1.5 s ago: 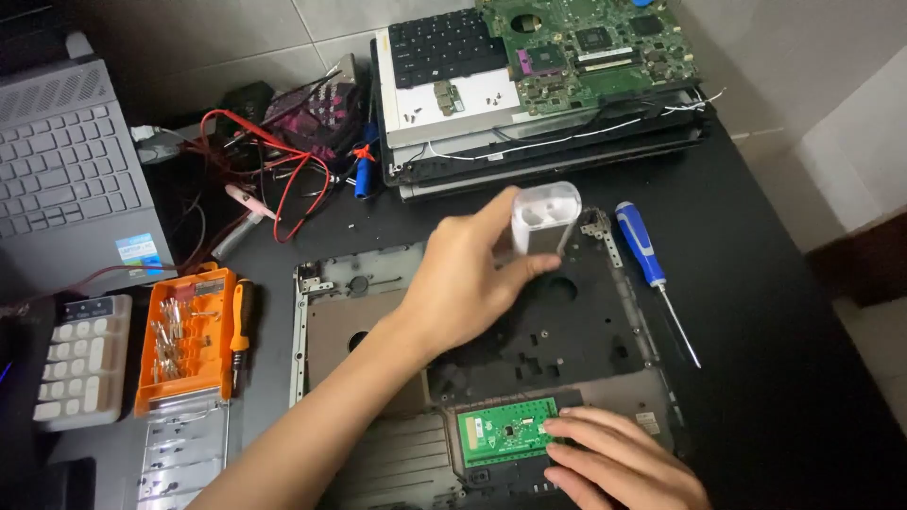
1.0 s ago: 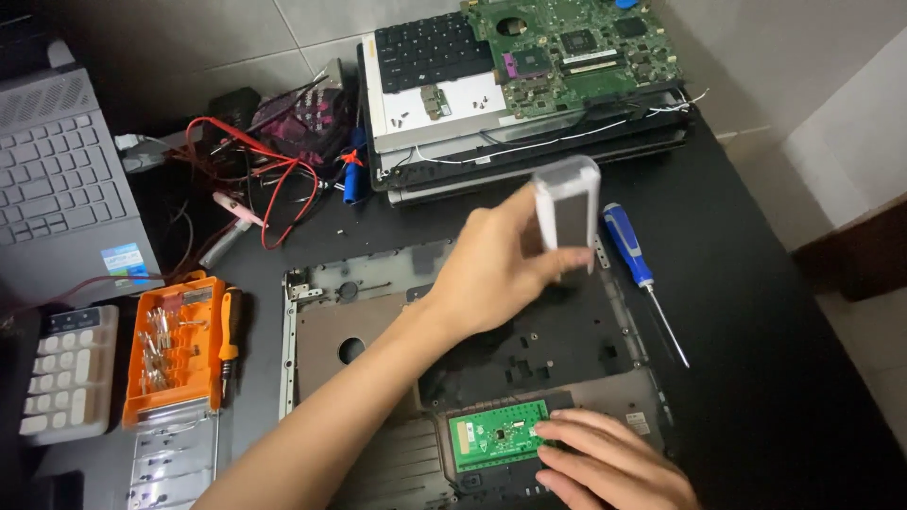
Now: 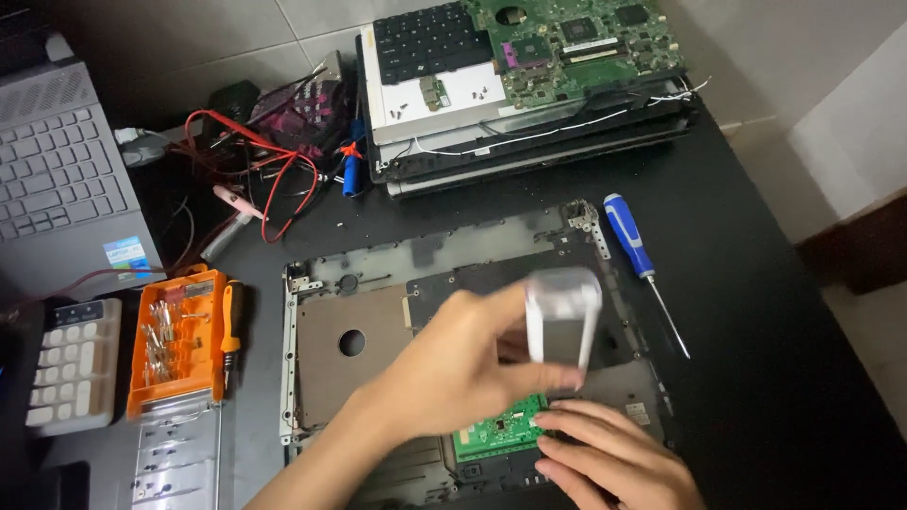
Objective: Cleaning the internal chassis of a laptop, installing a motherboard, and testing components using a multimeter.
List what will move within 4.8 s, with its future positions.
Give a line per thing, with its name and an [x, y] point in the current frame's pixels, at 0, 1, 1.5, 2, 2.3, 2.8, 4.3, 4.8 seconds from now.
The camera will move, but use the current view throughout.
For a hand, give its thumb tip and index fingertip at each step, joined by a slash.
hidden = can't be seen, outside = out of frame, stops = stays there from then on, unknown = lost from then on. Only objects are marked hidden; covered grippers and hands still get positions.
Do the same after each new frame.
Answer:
white cleaning brush with clear cap: [563, 323] outside [233, 509] [272, 504] outside [301, 508] [378, 447] [379, 509]
left hand: [577, 387]/[596, 296] outside/[282, 499] outside/[268, 477] outside/[309, 498] outside outside/[323, 478] [377, 463]/[390, 421] outside
right hand: [532, 466]/[533, 447] [456, 508]/[437, 461] [455, 506]/[440, 462] [457, 506]/[439, 460] [457, 506]/[440, 461] [452, 505]/[437, 464] outside/[441, 450] outside/[445, 433]

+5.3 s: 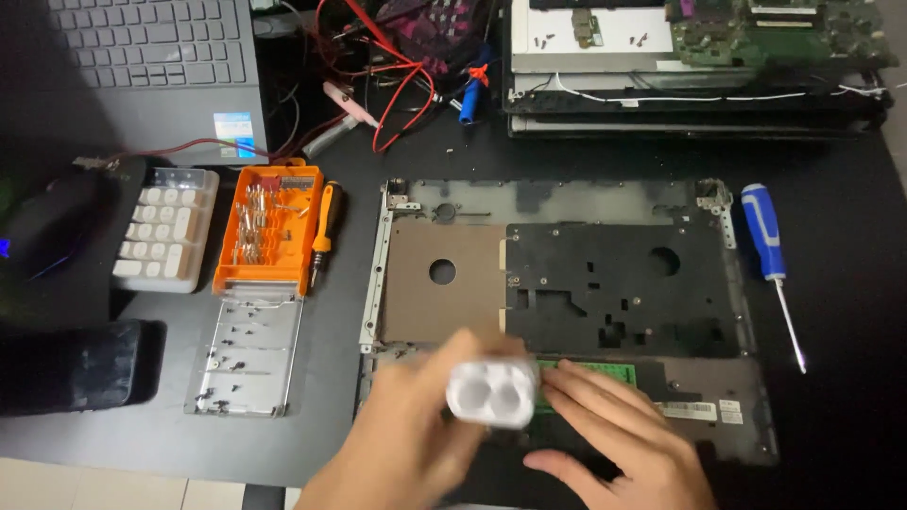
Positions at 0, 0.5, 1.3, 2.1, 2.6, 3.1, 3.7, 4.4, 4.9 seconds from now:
white cleaning brush with clear cap: [492, 392] [525, 424] [565, 419] [554, 397] [598, 385] [642, 417] [677, 444] [693, 417] [727, 437]
left hand: [486, 406]/[520, 363] [539, 444]/[533, 412] [550, 437]/[573, 396] [563, 421]/[565, 383] [628, 413]/[611, 369] [647, 445]/[639, 415] [704, 475]/[647, 454] [690, 414]/[704, 389] [718, 450]/[701, 411]
right hand: [528, 458]/[542, 381] [529, 455]/[545, 382] [535, 459]/[617, 323] [585, 477]/[627, 374] [580, 466]/[628, 378] [585, 465]/[647, 367] [607, 466]/[664, 353] [612, 484]/[680, 350] [699, 454]/[758, 379]

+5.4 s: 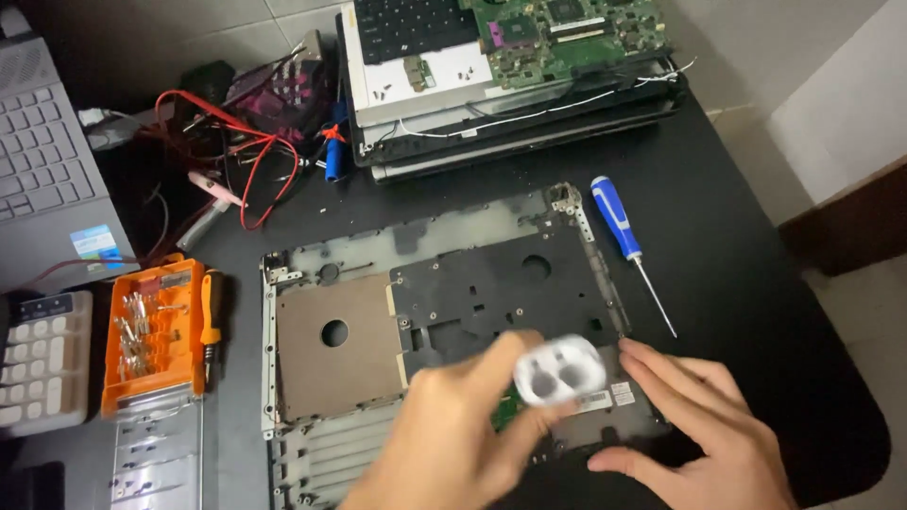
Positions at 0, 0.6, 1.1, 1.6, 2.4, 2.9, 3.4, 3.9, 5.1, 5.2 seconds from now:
white cleaning brush with clear cap: [560, 373] [611, 383] [675, 413] [671, 364] [596, 279] [502, 181] [539, 142] [504, 149] [412, 176] [387, 172]
left hand: [566, 407]/[542, 365] [613, 418]/[589, 373] [676, 468]/[674, 412] [670, 406]/[642, 365] [617, 324]/[612, 250] [537, 225]/[518, 148] [560, 181]/[555, 117] [520, 179]/[512, 126] [436, 211]/[431, 147] [420, 200]/[401, 131]
right hand: [587, 462]/[621, 356] [589, 474]/[649, 327] [615, 437]/[700, 315] [592, 469]/[682, 311] [594, 465]/[713, 298] [564, 481]/[578, 390] [550, 466]/[547, 409] stops

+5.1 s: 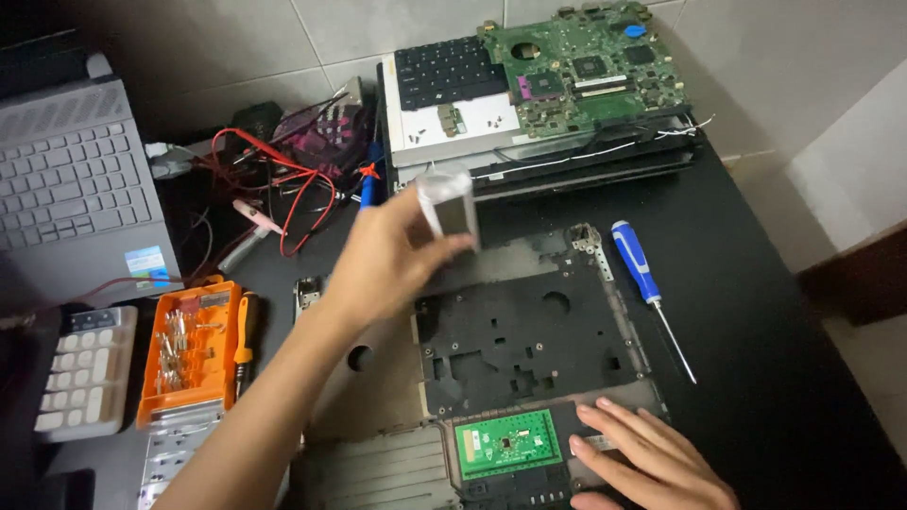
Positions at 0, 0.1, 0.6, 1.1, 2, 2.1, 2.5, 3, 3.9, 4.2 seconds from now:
white cleaning brush with clear cap: [451, 211] [428, 207] [400, 217] [383, 246] [262, 257] [242, 246] [251, 266] [234, 255] [322, 259] [331, 256]
left hand: [471, 245]/[469, 186] [457, 234]/[443, 171] [424, 246]/[415, 187] [410, 284]/[408, 255] [296, 285]/[288, 256] [278, 271]/[252, 266] [291, 296]/[278, 260] [273, 277]/[260, 250] [351, 289]/[341, 242] [359, 287]/[354, 237]
right hand: [568, 501]/[570, 441] [568, 498]/[569, 440] [571, 502]/[571, 441] outside/[571, 439] [590, 508]/[571, 446] [586, 507]/[571, 442] [593, 509]/[573, 446] outside/[572, 445] [595, 505]/[571, 445] [594, 503]/[571, 443]

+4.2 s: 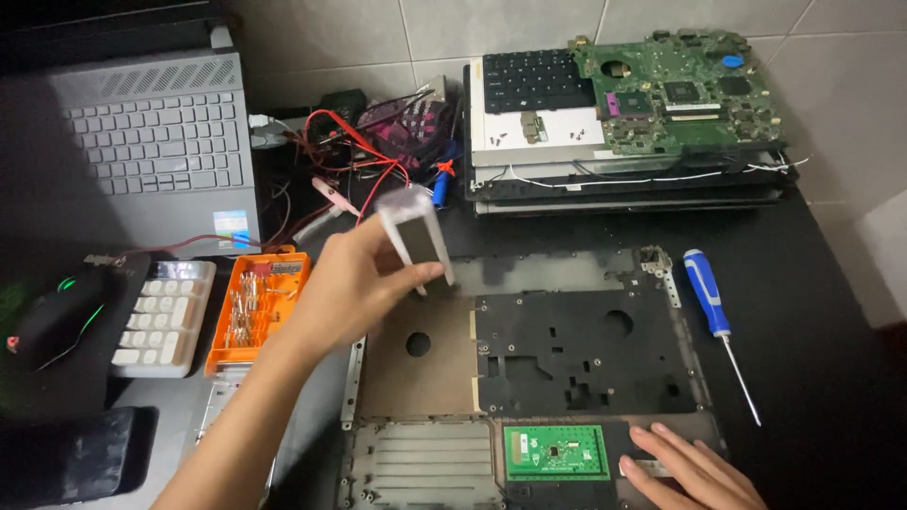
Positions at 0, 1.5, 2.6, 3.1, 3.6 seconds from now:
white cleaning brush with clear cap: [415, 239] [513, 221] [312, 370] [590, 449] [804, 377]
left hand: [438, 273]/[437, 224] [529, 260]/[527, 196] [341, 393]/[307, 351] unknown
right hand: outside/[617, 462] outside/[616, 464] [655, 490]/[629, 458] [613, 476]/[601, 399] [823, 335]/[837, 310]

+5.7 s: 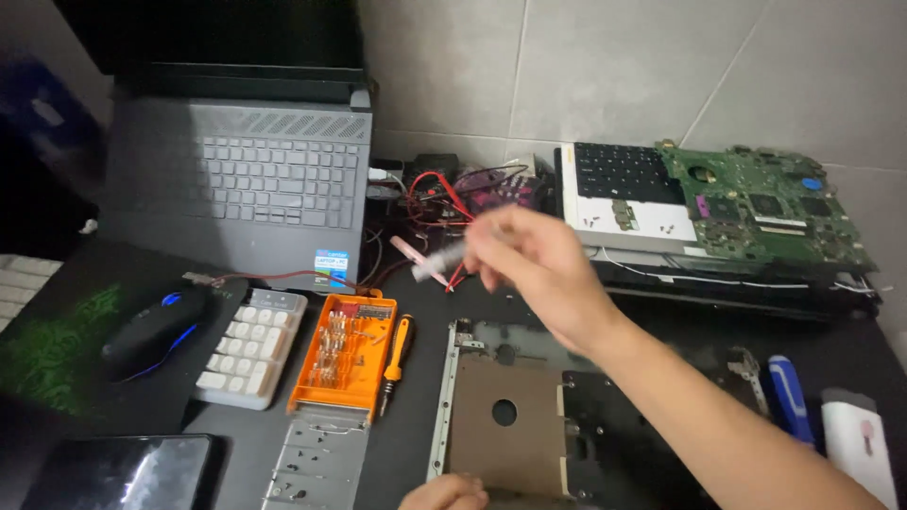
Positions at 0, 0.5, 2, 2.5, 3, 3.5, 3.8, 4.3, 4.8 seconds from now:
small translucent spray bottle: [444, 259] outside [477, 439] [474, 454] hidden hidden hidden hidden hidden
right hand: [473, 249]/[465, 253] outside outside outside outside outside outside outside outside

